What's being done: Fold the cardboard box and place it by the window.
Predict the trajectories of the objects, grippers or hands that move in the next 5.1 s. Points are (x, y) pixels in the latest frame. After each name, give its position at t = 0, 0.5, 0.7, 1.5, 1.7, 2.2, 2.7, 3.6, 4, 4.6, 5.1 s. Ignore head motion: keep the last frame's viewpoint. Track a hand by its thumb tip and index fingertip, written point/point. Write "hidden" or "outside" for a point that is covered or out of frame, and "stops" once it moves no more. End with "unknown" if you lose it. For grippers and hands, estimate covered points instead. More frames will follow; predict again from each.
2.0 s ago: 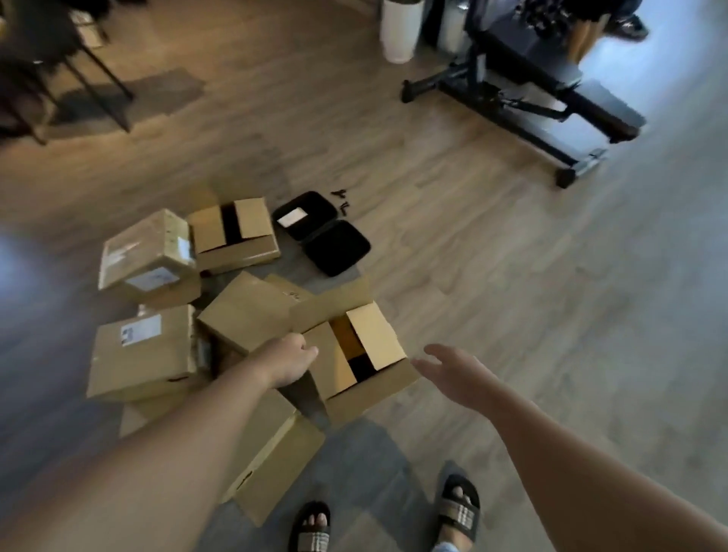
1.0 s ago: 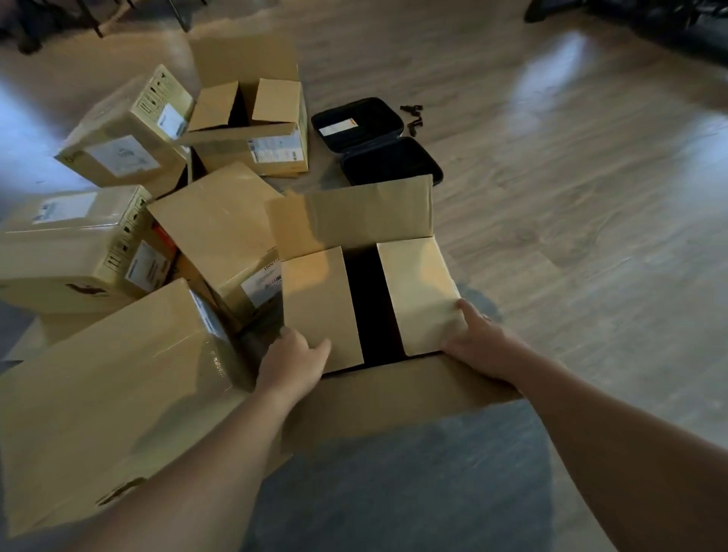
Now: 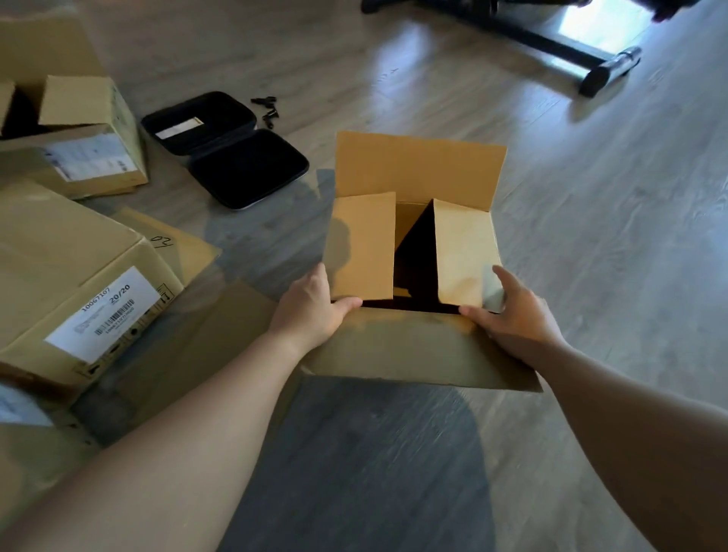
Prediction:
cardboard box marked 2/20: (414, 259) (412, 253) (414, 256) (413, 258) (412, 255) (422, 251) (454, 255) (447, 247) stops
flat cardboard sheets: (202, 359) (202, 359) (202, 359) (202, 359) (202, 359) (202, 359) (202, 359) (203, 385) (189, 361) (214, 377) (190, 330)
left hand: (358, 291)/(328, 273) (280, 262)/(299, 279) (306, 285)/(307, 301) (359, 312)/(346, 277) (359, 301)/(322, 265) (373, 297)/(335, 264) (309, 306)/(290, 277) (184, 448)/(179, 452) (164, 405)/(156, 406) (162, 415)/(161, 415) (132, 359)/(123, 347)
right hand: (461, 304)/(495, 266) (539, 275)/(540, 295) (520, 298)/(526, 293) (473, 286)/(475, 295) (465, 285)/(479, 291) (483, 290)/(504, 304) (348, 285)/(361, 263) (292, 359)/(293, 330) (274, 359)/(280, 317) (290, 348)/(297, 318) (267, 321)/(278, 281)

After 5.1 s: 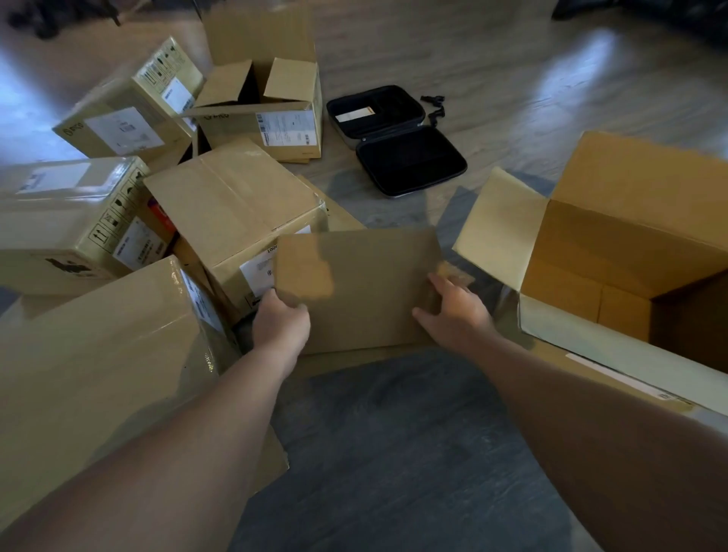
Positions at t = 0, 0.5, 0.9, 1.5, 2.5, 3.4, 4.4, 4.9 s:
cardboard box marked 2/20: (626, 285) (626, 285) (626, 285) (626, 285) (598, 288) (611, 286) (603, 283) (551, 306)
flat cardboard sheets: (359, 294) (375, 229) (440, 165) (677, 257) (620, 300) (620, 300) hidden hidden
left hand: (299, 303)/(292, 291) (282, 241)/(285, 237) (344, 164)/(341, 159) (559, 278)/(555, 238) (507, 275)/(489, 252) (584, 258)/(564, 282) (527, 276)/(534, 291) (498, 290)/(476, 278)
right hand: (414, 307)/(430, 272) (448, 247)/(452, 229) (518, 216)/(517, 195) outside outside outside outside (675, 352)/(696, 351)

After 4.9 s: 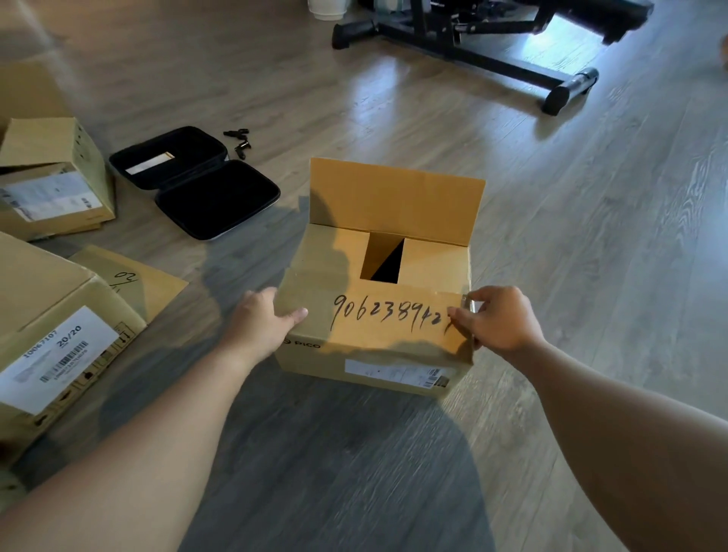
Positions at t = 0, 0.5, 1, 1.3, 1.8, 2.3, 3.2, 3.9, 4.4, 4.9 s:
cardboard box marked 2/20: (381, 298) (318, 336) (303, 335) (299, 339) (302, 347) (275, 336) hidden hidden hidden hidden
left hand: (303, 308)/(285, 302) (247, 333)/(235, 324) (242, 333)/(230, 318) (246, 334)/(224, 318) (246, 329)/(243, 288) (230, 319)/(209, 284) unknown
right hand: (449, 310)/(465, 303) (397, 320)/(430, 349) (375, 288)/(391, 250) (387, 281)/(398, 248) (376, 323)/(394, 294) (343, 308)/(363, 272) unknown

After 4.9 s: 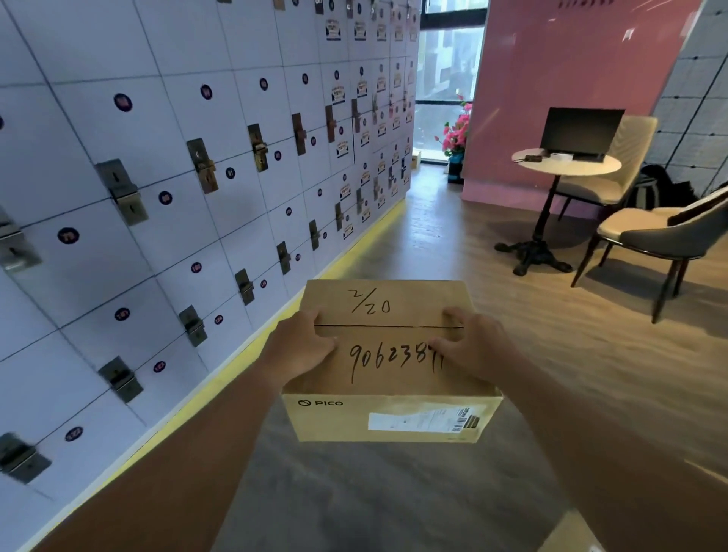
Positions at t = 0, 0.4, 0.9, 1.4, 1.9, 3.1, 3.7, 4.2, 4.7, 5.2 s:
cardboard box marked 2/20: (388, 357) (378, 242) (393, 190) (399, 155) (419, 139) (436, 114) (441, 105) (438, 101) (434, 99) (428, 105)
left hand: (335, 333)/(326, 314) (346, 233)/(340, 225) (371, 182)/(367, 176) (383, 152)/(381, 149) (407, 134)/(406, 129) (427, 112)/(425, 112) (431, 104)/(429, 103) (429, 102)/(428, 101) (426, 98)/(425, 98) (420, 105)/(419, 104)
right hand: (428, 339)/(444, 309) (406, 232)/(420, 221) (415, 186)/(424, 180) (416, 155)/(423, 150) (434, 138)/(441, 136) (446, 113)/(451, 112) (448, 104)/(451, 103) (445, 102)/(447, 101) (441, 99)/(443, 99) (437, 106)/(437, 106)

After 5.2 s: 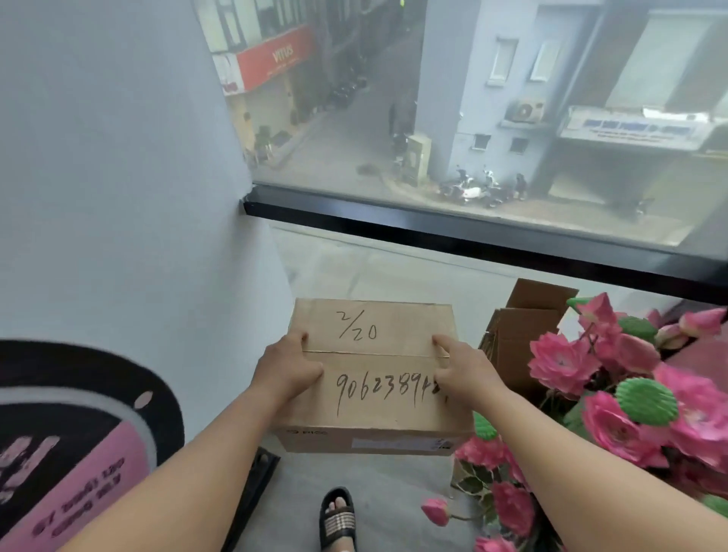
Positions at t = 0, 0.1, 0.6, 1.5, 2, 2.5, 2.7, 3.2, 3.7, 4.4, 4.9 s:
cardboard box marked 2/20: (373, 372) (366, 354) (387, 353) (399, 389) (393, 391) (392, 391) (391, 387) (393, 391) (393, 391) hidden hidden
left hand: (319, 362)/(313, 336) (319, 344)/(313, 322) (355, 351)/(350, 335) (367, 383)/(371, 373) (362, 387)/(364, 376) (361, 383)/(362, 376) (365, 373)/(364, 369) (400, 302)/(395, 301) (520, 330)/(505, 332) unknown
right hand: (442, 370)/(433, 337) (425, 355)/(425, 326) (421, 364)/(428, 342) (423, 403)/(434, 379) (416, 405)/(427, 380) (416, 403)/(427, 383) (416, 393)/(428, 376) (437, 322)/(454, 322) (573, 389)/(603, 406) unknown

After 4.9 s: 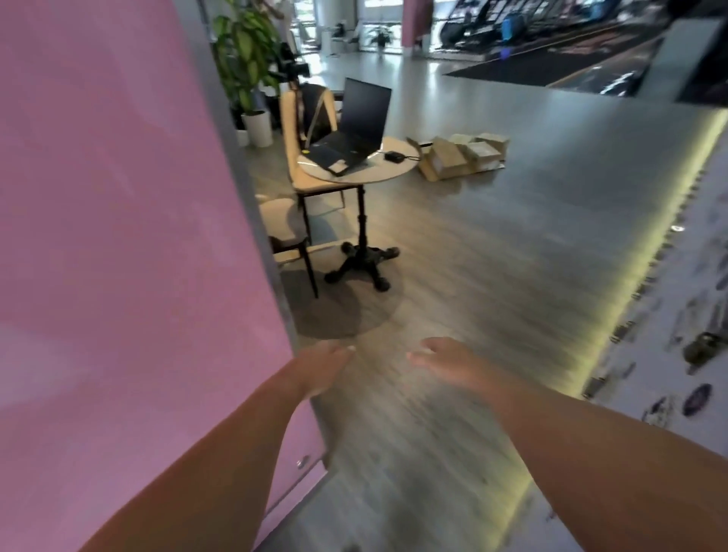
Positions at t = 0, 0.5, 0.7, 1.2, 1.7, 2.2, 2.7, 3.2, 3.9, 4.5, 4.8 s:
left hand: (356, 344)/(352, 354) (431, 258)/(420, 268) (449, 227)/(441, 237) (478, 163)/(471, 171) (504, 125)/(497, 135) (536, 104)/(529, 111) (542, 92)/(533, 100) (551, 82)/(543, 90) (556, 73)/(550, 81) (548, 66)/(543, 73) (540, 63)/(535, 70)
right hand: (408, 348)/(422, 346) (465, 268)/(482, 273) (481, 234)/(495, 239) (500, 174)/(511, 181) (519, 131)/(529, 139) (549, 109)/(554, 117) (555, 95)/(559, 103) (567, 84)/(570, 92) (566, 76)/(568, 83) (559, 67)/(559, 74) (549, 65)/(548, 72)

